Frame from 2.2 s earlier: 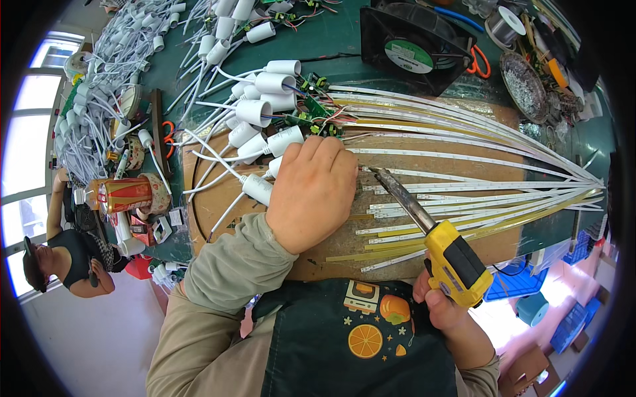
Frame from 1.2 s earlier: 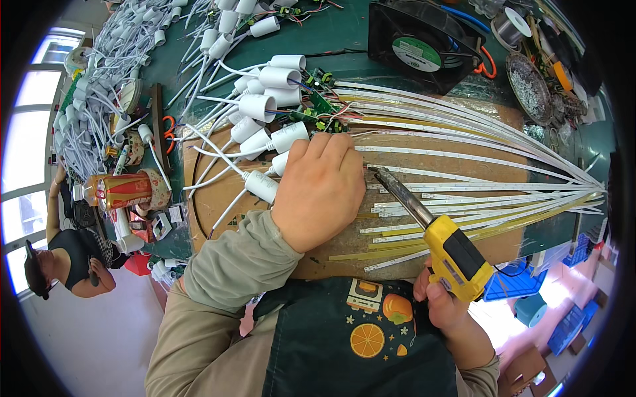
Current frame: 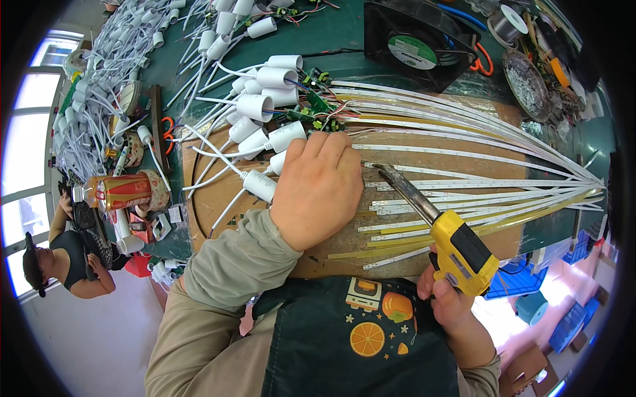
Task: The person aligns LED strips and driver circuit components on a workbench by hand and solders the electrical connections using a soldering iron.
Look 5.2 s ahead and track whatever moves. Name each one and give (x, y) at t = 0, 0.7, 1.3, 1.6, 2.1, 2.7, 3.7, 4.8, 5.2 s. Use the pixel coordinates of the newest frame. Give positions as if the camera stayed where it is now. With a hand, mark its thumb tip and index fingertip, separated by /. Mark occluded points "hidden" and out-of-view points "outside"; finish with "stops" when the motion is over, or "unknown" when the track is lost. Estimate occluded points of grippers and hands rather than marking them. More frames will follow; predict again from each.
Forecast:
yellow soldering gun: (449, 233) (448, 234) (448, 233) (445, 229) (446, 229) (454, 227) (463, 235) (456, 246) (451, 242)
right hand: (433, 287)/(431, 244) (433, 283)/(430, 245) (432, 283)/(431, 244) (430, 284)/(427, 247) (431, 281)/(426, 252) (439, 280)/(432, 243) (449, 284)/(443, 244) (440, 297)/(438, 254) (430, 294)/(433, 252)

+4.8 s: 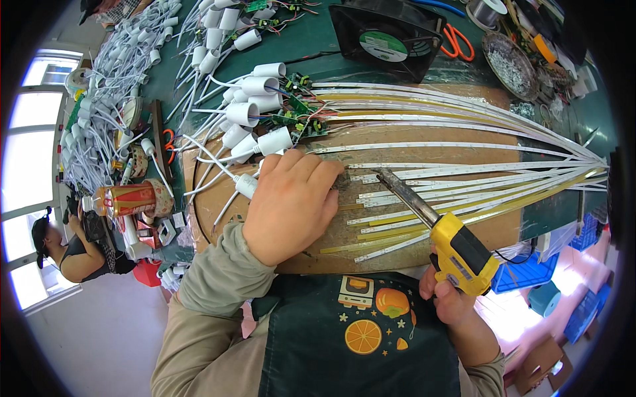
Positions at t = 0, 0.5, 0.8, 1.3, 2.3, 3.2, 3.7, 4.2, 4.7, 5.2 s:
yellow soldering gun: (450, 235) (445, 232) (444, 230) (445, 230) (447, 232) (445, 225) (498, 209) (500, 206) (496, 209) (493, 209)
white lamp socket with driver board: hidden hidden hidden (265, 165) (267, 164) (267, 163) (267, 164) (267, 165) (271, 160) (275, 155)
white LED strip: (459, 167) (459, 167) (459, 167) (459, 167) (459, 167) (459, 167) (459, 167) (459, 167) (459, 167) (465, 148)
white LED strip: hidden hidden hidden hidden hidden hidden (458, 172) (458, 172) (458, 172) (472, 154)
left hand: (332, 194)/(338, 172) (319, 187)/(333, 166) (323, 187)/(336, 174) (337, 177)/(340, 168) (339, 170)/(342, 164) (341, 169)/(342, 163) (341, 169)/(342, 164) (340, 169)/(341, 164) (331, 188)/(335, 173) (315, 160)/(322, 149)
right hand: (435, 288)/(433, 245) (426, 285)/(428, 243) (427, 283)/(429, 242) (430, 281)/(429, 242) (428, 283)/(428, 243) (431, 277)/(426, 244) (475, 262)/(468, 215) stops

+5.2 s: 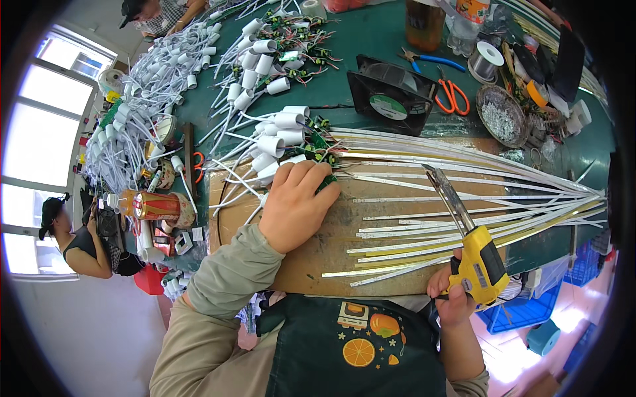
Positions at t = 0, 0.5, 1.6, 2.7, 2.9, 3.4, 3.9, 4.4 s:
yellow soldering gun: (477, 246) (478, 247) (478, 247) (479, 245) (478, 246) (477, 246) (477, 245) (455, 259)
white lamp socket with driver board: (243, 100) (250, 81) (306, 211) hidden hidden hidden hidden hidden
left hand: (327, 198)/(334, 189) (255, 93)/(247, 81) (314, 255)/(330, 224) (341, 220)/(349, 212) (342, 211)/(353, 201) (348, 220)/(356, 210) (343, 214)/(351, 205) (345, 209)/(349, 203)

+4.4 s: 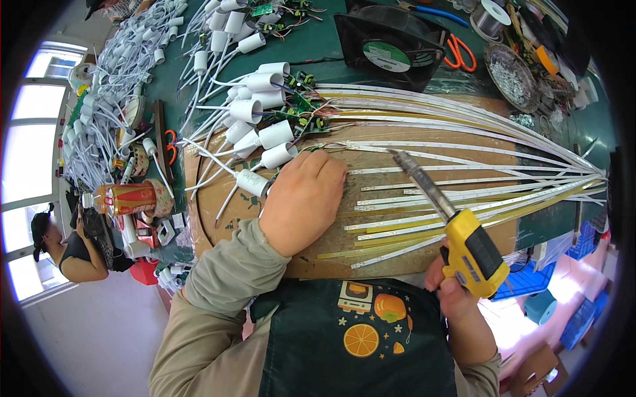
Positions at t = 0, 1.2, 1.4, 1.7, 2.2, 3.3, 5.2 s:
yellow soldering gun: (465, 232) (435, 236) (435, 236) (442, 235) (445, 236) (441, 234) (437, 234)
right hand: (439, 287)/(445, 238) (418, 285)/(420, 258) (417, 285)/(420, 260) (423, 285)/(422, 257) (432, 282)/(425, 269) (427, 282)/(431, 244) (424, 282)/(429, 245)

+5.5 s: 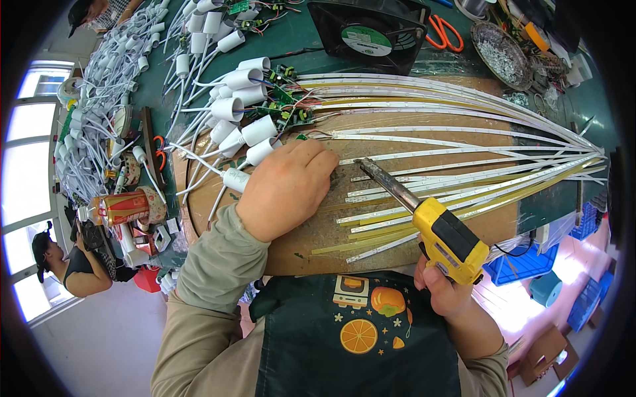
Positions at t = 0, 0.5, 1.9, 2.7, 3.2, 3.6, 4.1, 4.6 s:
yellow soldering gun: (434, 221) (434, 222) (420, 214) (433, 219) stops
right hand: (423, 272)/(426, 233) (421, 272)/(422, 255) (411, 271)/(412, 240) (423, 273)/(423, 235) (421, 271)/(420, 239) stops

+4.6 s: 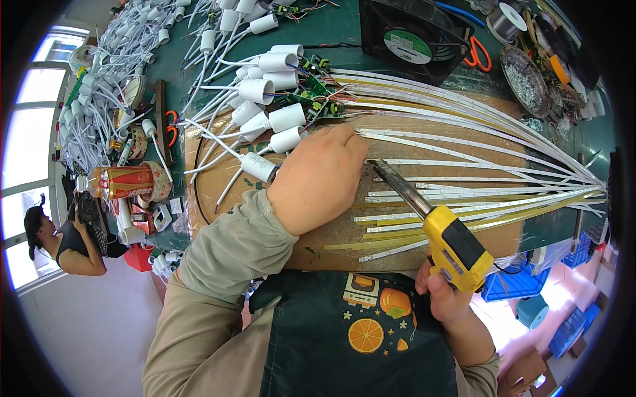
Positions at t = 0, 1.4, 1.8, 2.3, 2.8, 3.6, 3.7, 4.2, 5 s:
yellow soldering gun: (443, 230) (540, 216) stops
white lamp socket with driver board: (287, 139) (287, 139) (286, 118) (285, 107) (284, 98) stops
white lamp socket with driver board: (208, 41) (208, 41) (208, 41) (208, 41) (205, 46) hidden hidden hidden (292, 174)
white LED strip: (469, 165) (469, 165) (485, 148) stops
left hand: (359, 161)/(358, 156) (349, 184)/(355, 160) (338, 159)/(349, 134) (304, 101)/(310, 80) (216, 51)/(210, 40) (294, 188)/(304, 165) (310, 204)/(320, 176) (358, 186)/(361, 169) (373, 186)/(374, 178)
right hand: (426, 281)/(429, 248) (520, 252)/(517, 209) (517, 252)/(515, 210) (517, 250)/(516, 211) (515, 245)/(516, 210) (516, 248)/(515, 208) stops

